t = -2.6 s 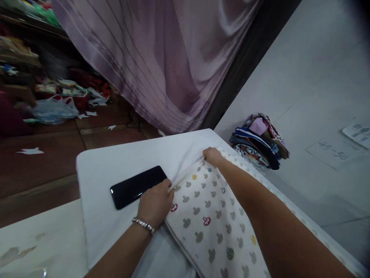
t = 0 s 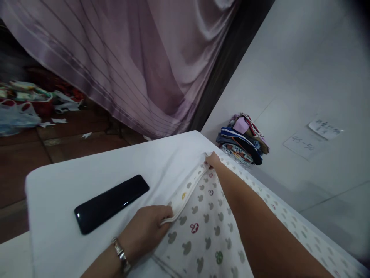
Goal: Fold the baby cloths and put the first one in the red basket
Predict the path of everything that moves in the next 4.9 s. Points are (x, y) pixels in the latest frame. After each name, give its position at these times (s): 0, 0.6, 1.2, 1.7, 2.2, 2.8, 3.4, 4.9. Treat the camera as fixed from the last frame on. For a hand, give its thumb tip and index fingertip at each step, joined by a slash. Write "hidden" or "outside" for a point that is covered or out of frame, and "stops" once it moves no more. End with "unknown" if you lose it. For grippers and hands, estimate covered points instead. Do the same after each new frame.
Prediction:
white mushroom-print baby cloth: (228, 224) (230, 225) (221, 219) (222, 216) (225, 217) (234, 221) (268, 256) outside
left hand: (168, 221)/(168, 229) (165, 231)/(167, 237) (153, 200)/(151, 204) (153, 203)/(151, 207) (156, 201)/(153, 206) (152, 200)/(150, 206) (153, 197)/(150, 203) (174, 251)/(175, 238)
right hand: (206, 158)/(211, 155) (218, 157)/(217, 157) unknown

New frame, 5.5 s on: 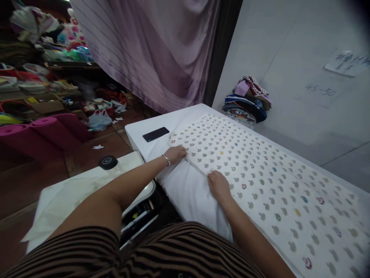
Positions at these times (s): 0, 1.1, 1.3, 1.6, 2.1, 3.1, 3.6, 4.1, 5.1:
white mushroom-print baby cloth: (263, 170) (253, 164) (253, 164) (252, 169) (248, 165) (245, 162) stops
left hand: (185, 155)/(186, 156) (180, 156)/(182, 158) (178, 155)/(183, 155) (179, 153)/(183, 154) (177, 149)/(182, 152) (208, 180)/(209, 180) (227, 193)/(227, 193) (229, 185)/(230, 186) (224, 190)/(222, 192)
right hand: (210, 177)/(208, 180) (207, 179)/(206, 180) (209, 179)/(207, 180) (209, 178)/(207, 180) (207, 177)/(206, 177) (235, 202)/(228, 195) (258, 222)/(254, 217) (265, 219)/(260, 215) (247, 179)/(242, 178)

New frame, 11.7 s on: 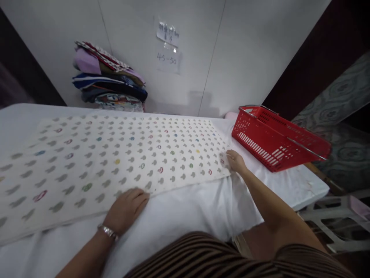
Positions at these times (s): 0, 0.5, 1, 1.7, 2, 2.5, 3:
white mushroom-print baby cloth: (142, 148) (139, 160) (142, 159) (147, 150) (145, 147) stops
left hand: (147, 199)/(149, 198) (149, 198)/(151, 196) (148, 197)/(149, 198) (162, 189)/(166, 187) (163, 189)/(166, 187) (163, 191)/(166, 190) (164, 193)/(167, 191)
right hand: (227, 155)/(225, 153) (194, 190)/(189, 186) (188, 188)/(181, 185) (228, 168)/(224, 164) (236, 162)/(235, 166) (241, 164)/(241, 168) (243, 162)/(245, 159)

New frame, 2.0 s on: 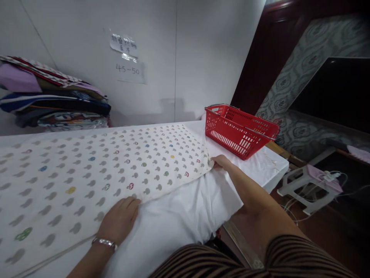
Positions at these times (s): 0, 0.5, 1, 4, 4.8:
white mushroom-print baby cloth: (107, 166) (105, 168) (106, 167) (109, 178) (108, 173)
left hand: (135, 207)/(140, 204) (136, 209)/(141, 207) (136, 211)/(142, 208) (84, 256)/(82, 257) outside
right hand: (212, 159)/(212, 163) (217, 160)/(218, 163) (218, 157)/(220, 154) (153, 224)/(136, 222) (79, 256)/(74, 256)

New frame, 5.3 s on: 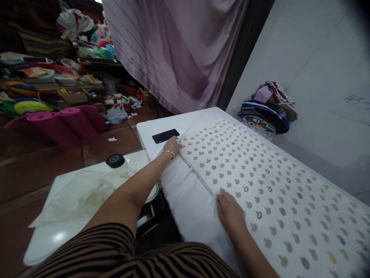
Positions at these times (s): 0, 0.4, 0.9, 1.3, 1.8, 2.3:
left hand: (180, 145)/(178, 139) (188, 162)/(190, 164) (186, 161)/(188, 164) (184, 162)/(186, 163) stops
right hand: (219, 201)/(216, 200) (214, 193)/(212, 194) (213, 191)/(212, 193) (211, 192)/(210, 194) stops

